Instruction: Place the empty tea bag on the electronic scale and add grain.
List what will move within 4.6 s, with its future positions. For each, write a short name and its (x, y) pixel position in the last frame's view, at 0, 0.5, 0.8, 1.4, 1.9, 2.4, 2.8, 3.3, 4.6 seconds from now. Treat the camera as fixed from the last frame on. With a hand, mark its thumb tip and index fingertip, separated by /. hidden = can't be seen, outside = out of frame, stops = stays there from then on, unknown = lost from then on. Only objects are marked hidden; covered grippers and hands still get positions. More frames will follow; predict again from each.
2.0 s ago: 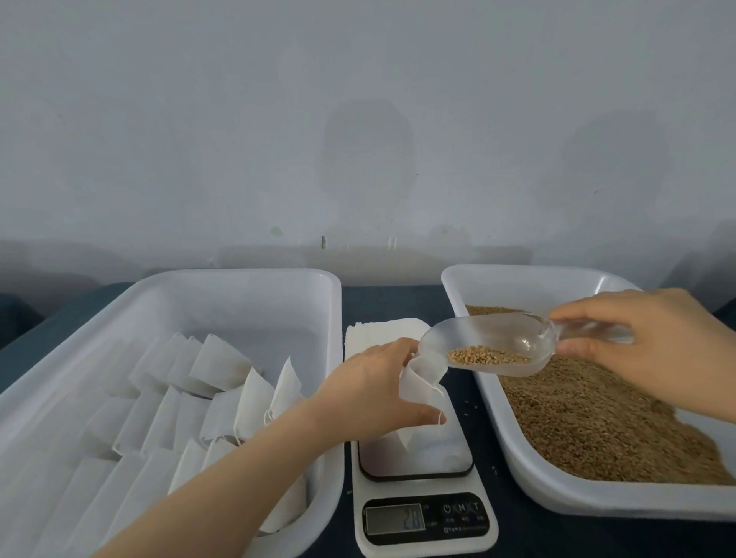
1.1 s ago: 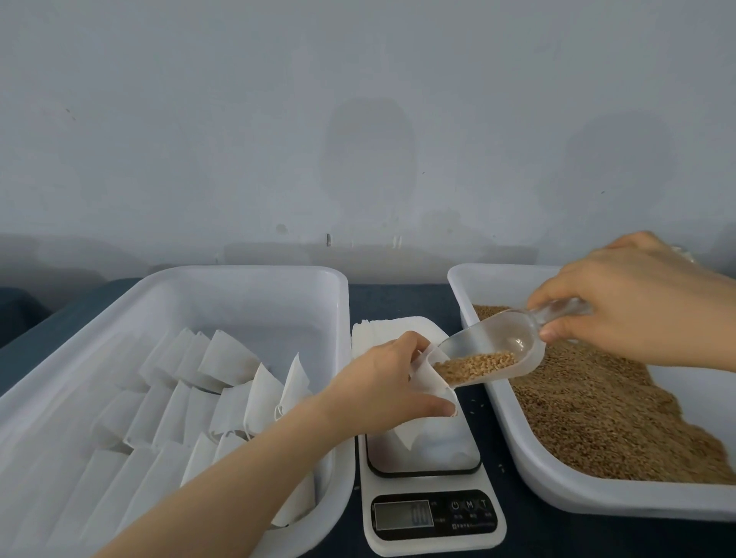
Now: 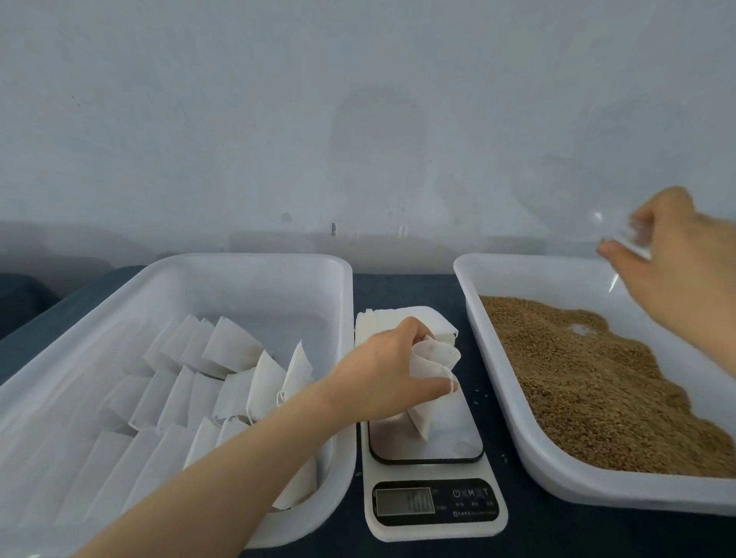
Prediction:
clear plastic scoop: (581, 207) (580, 319) (568, 338) (530, 340) (529, 347) (530, 342) (532, 335) (534, 301) (519, 333)
right hand: (599, 244)/(640, 232) (602, 332)/(615, 330) (598, 353)/(599, 346) (545, 353)/(558, 356) (543, 361)/(553, 364) (544, 351)/(552, 358) (538, 356)/(561, 356) (549, 323)/(559, 314) (549, 325)/(528, 293)

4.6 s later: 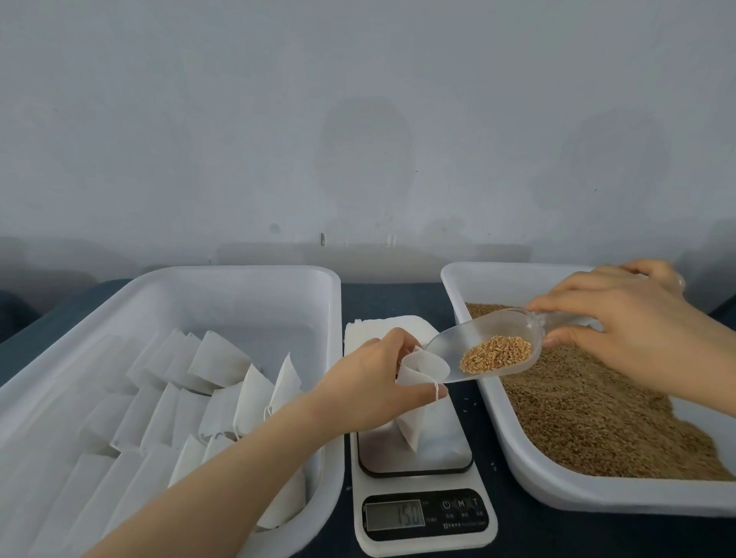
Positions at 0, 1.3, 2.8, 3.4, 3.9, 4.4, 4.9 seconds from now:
clear plastic scoop: (504, 342) (466, 322) (519, 360) (553, 378) stops
white drawstring tea bag: (419, 394) (417, 396) (415, 396) (413, 397) (425, 402) (430, 382) (430, 388)
left hand: (444, 385)/(421, 347) (450, 389)/(419, 349) (446, 384)/(420, 352) (440, 390)/(427, 351) (421, 369)/(423, 341) (410, 349)/(405, 358) (424, 372)/(429, 354)
right hand: (532, 334)/(512, 302) (474, 297)/(468, 282) (532, 351)/(553, 367) (430, 393)/(416, 394) (435, 381)/(440, 380) (441, 352)/(444, 324) (434, 373)/(447, 377)

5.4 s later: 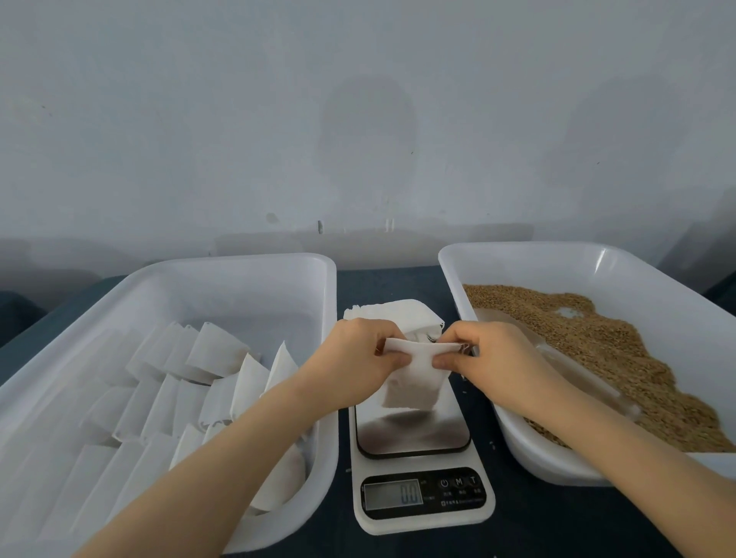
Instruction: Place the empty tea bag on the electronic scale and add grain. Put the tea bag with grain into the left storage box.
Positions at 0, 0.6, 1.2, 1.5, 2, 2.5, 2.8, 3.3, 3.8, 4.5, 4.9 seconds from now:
white drawstring tea bag: (416, 374) (416, 379) (416, 379) (416, 379) (415, 379) (415, 380) (415, 379) (410, 342) (253, 297) (248, 336) (248, 336)
left hand: (406, 350)/(405, 360) (414, 360)/(418, 358) (414, 359)/(419, 357) (414, 359)/(419, 356) (414, 359)/(417, 357) (414, 359)/(417, 358) (415, 358)/(417, 356) (396, 320)/(385, 343) (234, 295)/(237, 306) (332, 287)/(329, 278) (388, 333)/(394, 316)
right hand: (429, 360)/(433, 359) (427, 359)/(427, 357) (429, 359)/(427, 356) (429, 358)/(427, 356) (429, 357)/(427, 357) (429, 358)/(427, 356) (428, 357)/(428, 356) (434, 328)/(431, 318) (441, 331)/(436, 325) (441, 328)/(434, 327) (454, 319)/(446, 320)

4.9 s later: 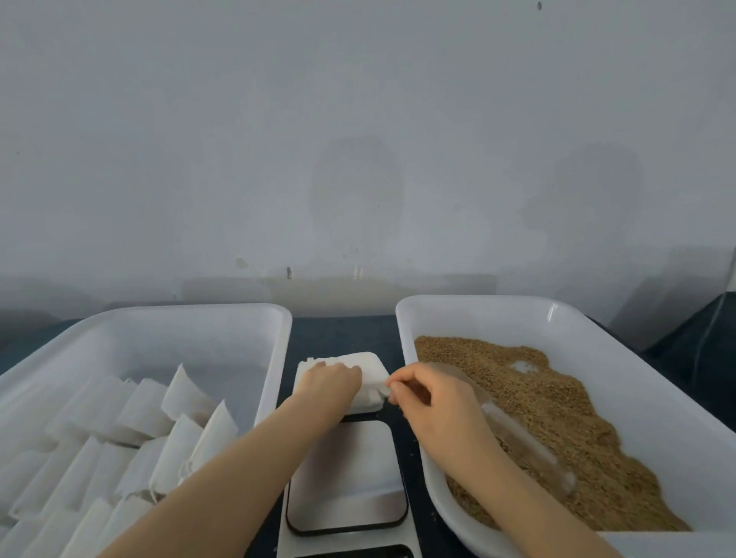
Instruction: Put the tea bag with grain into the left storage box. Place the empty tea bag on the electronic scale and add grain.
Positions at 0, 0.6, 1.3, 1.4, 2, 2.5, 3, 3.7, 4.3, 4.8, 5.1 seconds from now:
white drawstring tea bag: (359, 368) (316, 320) (374, 426) (382, 434) (371, 426) (345, 435) (346, 427) (348, 409) (352, 387) (355, 412) (346, 418)
left hand: (338, 389)/(348, 370) (299, 317)/(302, 326) (330, 379)/(353, 401) (324, 370)/(352, 395) (355, 422)/(356, 429) (355, 420)/(329, 414) (360, 414)/(341, 415) (373, 432)/(364, 424) (323, 376)/(321, 395) (379, 456)/(361, 344) (372, 444)/(359, 376)
right hand: (392, 380)/(384, 381) (400, 376)/(393, 375) (385, 385)/(373, 345) (385, 393)/(365, 351) (378, 398)/(372, 372) (340, 429)/(340, 404) (356, 416)/(334, 399) (384, 402)/(363, 410) (381, 388)/(363, 384) (364, 408)/(355, 411) (357, 410)/(350, 427)

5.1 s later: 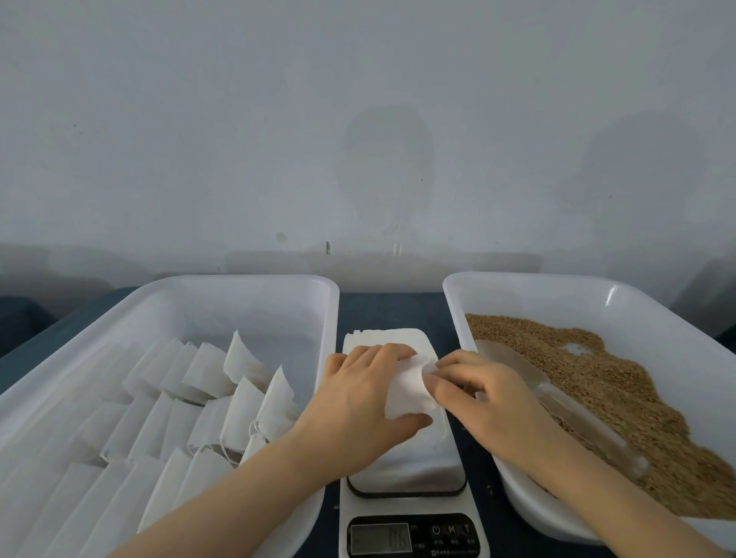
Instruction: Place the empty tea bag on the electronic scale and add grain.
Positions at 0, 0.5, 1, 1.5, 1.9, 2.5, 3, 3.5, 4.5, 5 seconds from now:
clear plastic scoop: (543, 389) (543, 389) (543, 389) (562, 375) (535, 391) (550, 394) (540, 379) hidden (408, 405) (467, 321)
white drawstring tea bag: (409, 388) (406, 391) (411, 410) (411, 417) (411, 421) (411, 416) (408, 419) (408, 420) (409, 418) (410, 408)
left hand: (436, 415)/(420, 347) (432, 410)/(413, 365) (434, 418)/(421, 371) (434, 420)/(430, 362) (432, 421)/(429, 363) (432, 419)/(426, 362) (431, 415)/(423, 360) (432, 417)/(423, 359) (446, 435)/(419, 381) (441, 417)/(413, 376)
right hand: (423, 380)/(415, 397) (432, 373)/(417, 381) (547, 380)/(577, 409) (570, 389)/(578, 361) (535, 397)/(542, 384) (561, 397)/(587, 396) (595, 408)/(613, 391) (579, 405)/(556, 366) (518, 341)/(495, 311) unknown

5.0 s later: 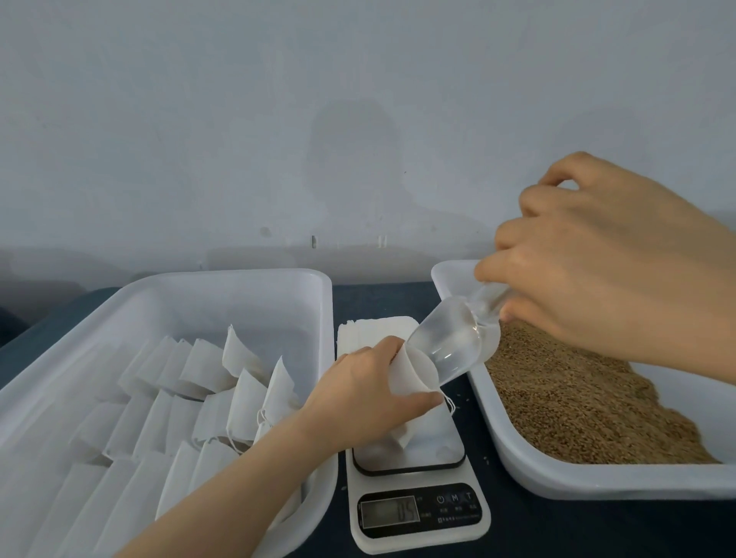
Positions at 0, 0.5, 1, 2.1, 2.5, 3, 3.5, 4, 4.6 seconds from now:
clear plastic scoop: (497, 291) (512, 243) (503, 344) (503, 335) (518, 304) (491, 334) (469, 331) (453, 329) (512, 328)
left hand: (442, 394)/(411, 358) (432, 387)/(411, 357) (432, 391)/(412, 359) (434, 388)/(412, 353) (433, 387)/(410, 355) (433, 386)/(410, 361) (438, 387)/(410, 354) (435, 382)/(407, 352) (434, 381)/(408, 352)

